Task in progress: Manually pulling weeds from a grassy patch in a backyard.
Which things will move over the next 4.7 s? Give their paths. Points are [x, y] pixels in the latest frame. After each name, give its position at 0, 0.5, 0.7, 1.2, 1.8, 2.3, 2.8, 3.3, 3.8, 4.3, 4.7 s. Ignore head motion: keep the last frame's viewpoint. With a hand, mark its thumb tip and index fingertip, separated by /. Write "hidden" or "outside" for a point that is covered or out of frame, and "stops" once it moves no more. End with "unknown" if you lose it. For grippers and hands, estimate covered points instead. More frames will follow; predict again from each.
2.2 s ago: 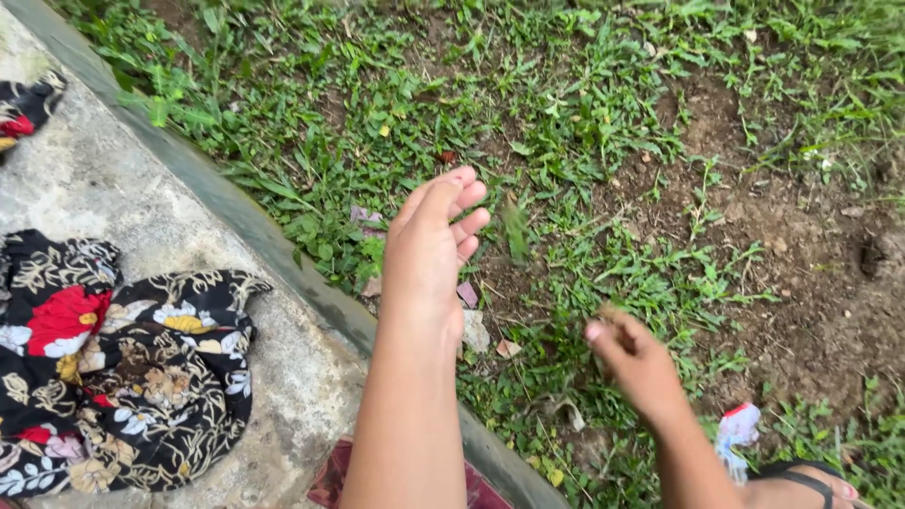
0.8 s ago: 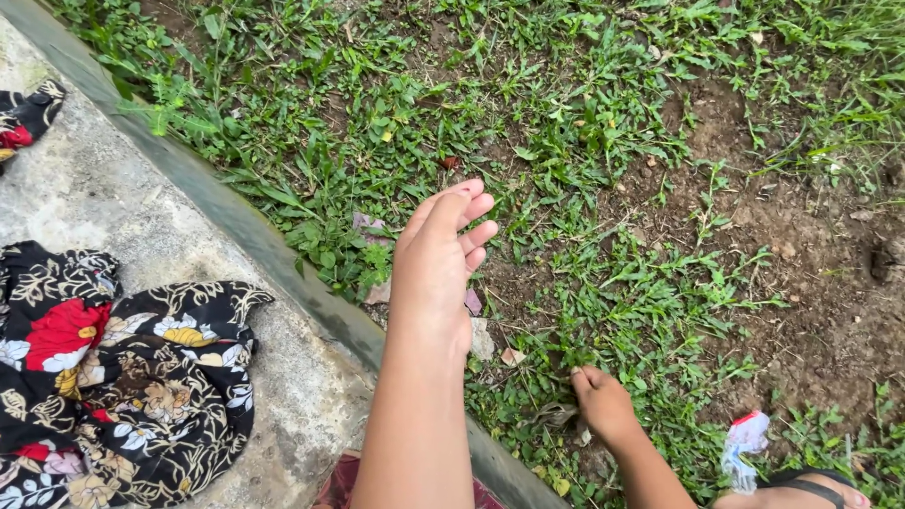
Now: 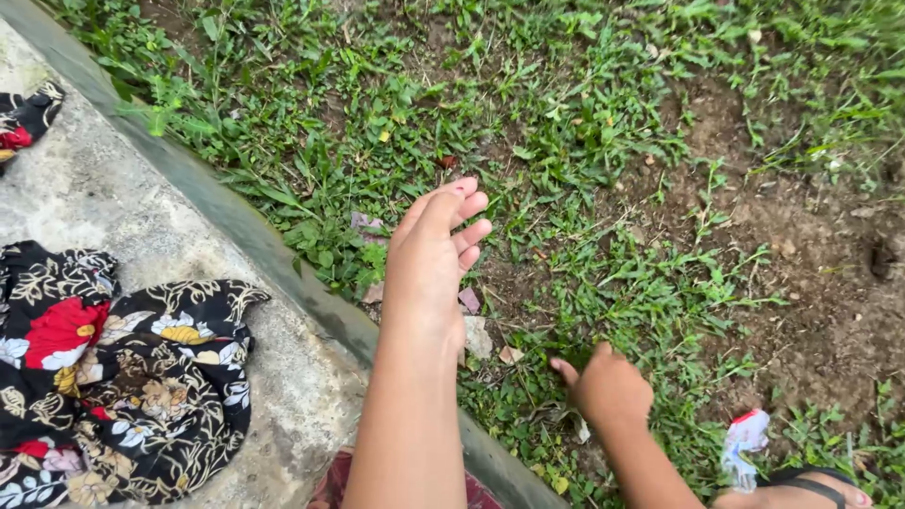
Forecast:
small green grass tuft: hidden hidden hidden hidden hidden hidden hidden hidden [564, 333] [556, 330] [611, 205]
right hand: [552, 362]/[596, 366] [565, 348]/[583, 350] [576, 356]/[584, 360] [603, 354]/[605, 358] [547, 370]/[601, 392] [581, 357]/[588, 369] [675, 324]/[675, 352] [578, 331]/[602, 329] [560, 319]/[582, 334] [554, 344]/[568, 351] [615, 284]/[594, 272]

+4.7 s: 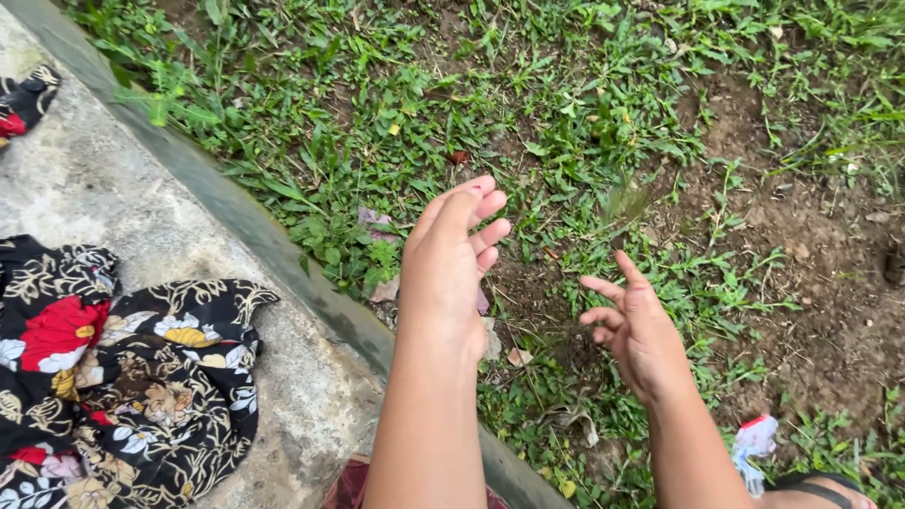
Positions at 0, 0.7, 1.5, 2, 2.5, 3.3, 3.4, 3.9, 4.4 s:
long-bladed weed clump: hidden hidden hidden hidden hidden [530, 388] [530, 387] [528, 378] [566, 365]
right hand: [623, 283]/[602, 270] [532, 351]/[531, 345] [545, 371]/[546, 368] [546, 385]/[535, 382] [522, 377]/[547, 362] [517, 373]/[545, 369] [519, 375]/[543, 374] [531, 367]/[542, 352] [564, 324]/[561, 332]

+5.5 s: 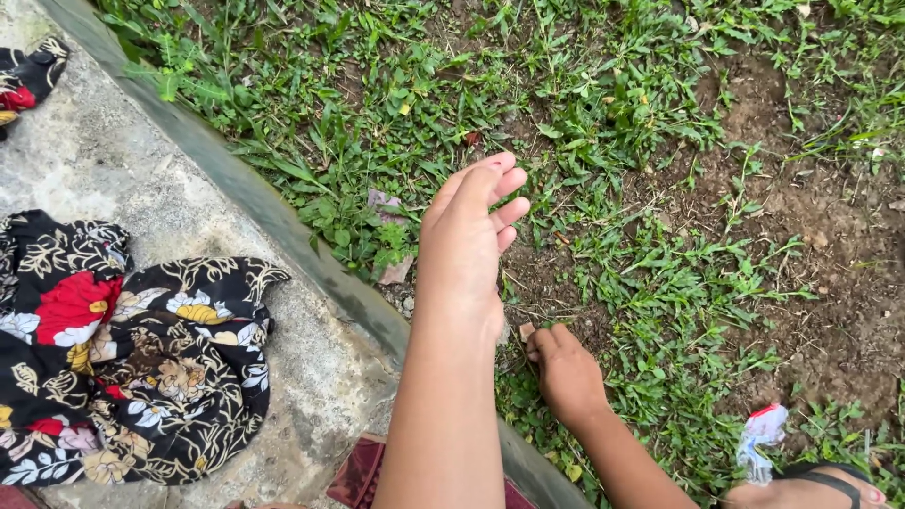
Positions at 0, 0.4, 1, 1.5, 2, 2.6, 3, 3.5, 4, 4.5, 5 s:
left hand: [488, 169]/[509, 156] [488, 166]/[507, 155] [478, 160]/[500, 148] [481, 164]/[501, 153] [476, 164]/[498, 150] [467, 158]/[488, 148] [455, 155]/[477, 144] [411, 146]/[430, 131] [412, 152]/[437, 134] [426, 152]/[449, 134] [432, 150]/[455, 131]
right hand: [537, 354]/[535, 346] [531, 368]/[527, 351] [572, 294]/[566, 303] [492, 374]/[539, 410] [494, 385]/[514, 406] [481, 369]/[496, 381] [480, 382]/[493, 387] [488, 354]/[496, 364] [457, 335]/[459, 320] [453, 349]/[450, 333] [487, 317]/[480, 303]

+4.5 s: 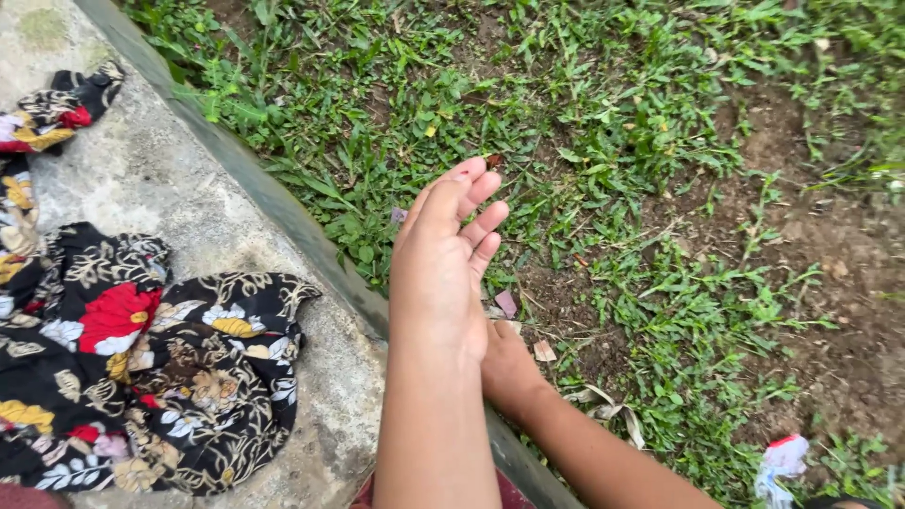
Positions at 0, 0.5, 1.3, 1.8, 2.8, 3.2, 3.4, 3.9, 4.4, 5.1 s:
leafy green weed sprig: hidden [506, 381] [499, 367] [543, 223] hidden hidden hidden hidden hidden hidden
right hand: [467, 365]/[465, 350] [502, 336]/[496, 322] [495, 371]/[497, 363] [535, 333]/[534, 328] [540, 382]/[538, 409] [520, 427]/[542, 389] [524, 420]/[546, 396] [546, 414]/[554, 414] [524, 422]/[550, 407] [515, 410]/[543, 408]

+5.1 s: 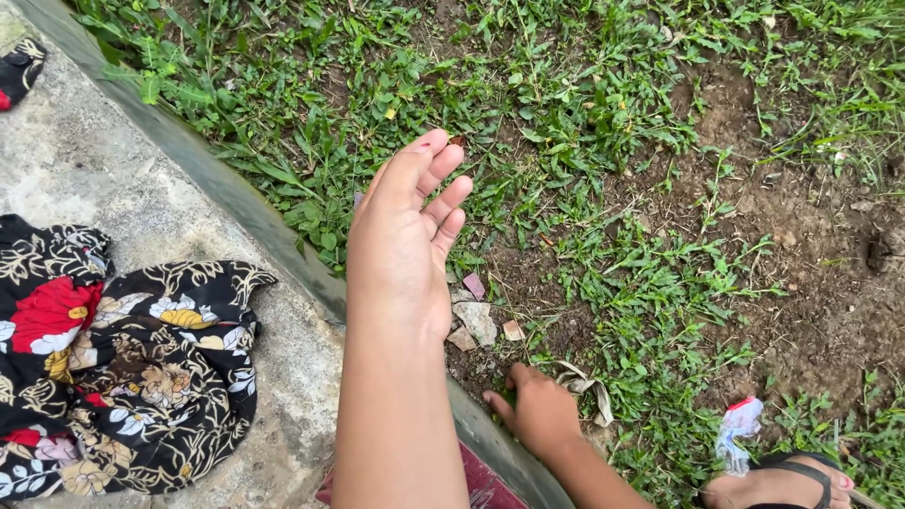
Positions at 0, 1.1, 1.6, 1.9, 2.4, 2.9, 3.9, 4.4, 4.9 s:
round-leaved weed clump: hidden [514, 424] [514, 424] [514, 424] [509, 414] [503, 410] [525, 176] stops
right hand: [488, 395]/[516, 391] [502, 382]/[513, 384] [524, 440]/[503, 398] [511, 433]/[522, 404] [522, 429]/[530, 428] [522, 423]/[516, 404] [534, 358]/[521, 344] [596, 361]/[610, 335] [506, 411]/[536, 433]

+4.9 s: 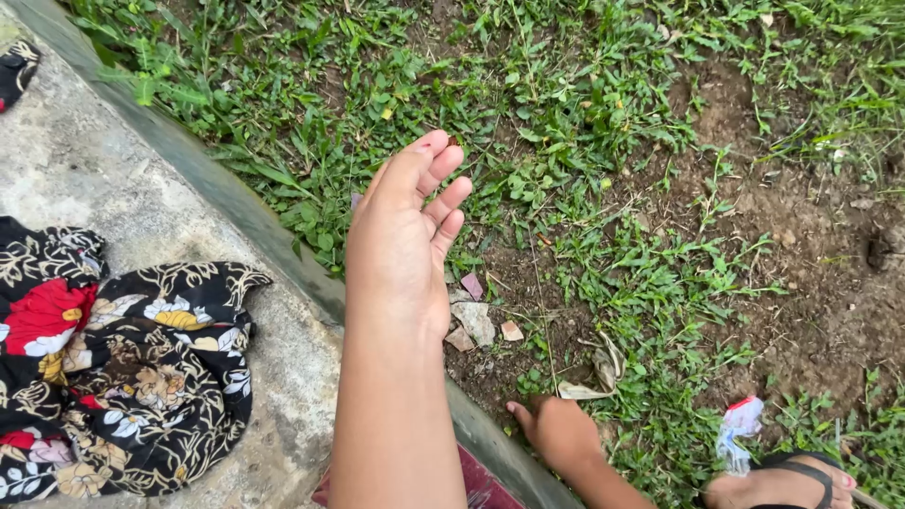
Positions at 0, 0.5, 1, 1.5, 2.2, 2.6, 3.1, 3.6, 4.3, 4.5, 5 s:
right hand: [509, 414]/[539, 436] [569, 360]/[552, 383] [530, 386]/[546, 378] [588, 346]/[583, 369] [529, 387]/[541, 384] [557, 360]/[552, 361] [518, 405]/[552, 408] [543, 392]/[556, 396] [508, 414]/[546, 417] [515, 404]/[536, 409] [548, 364]/[545, 385]

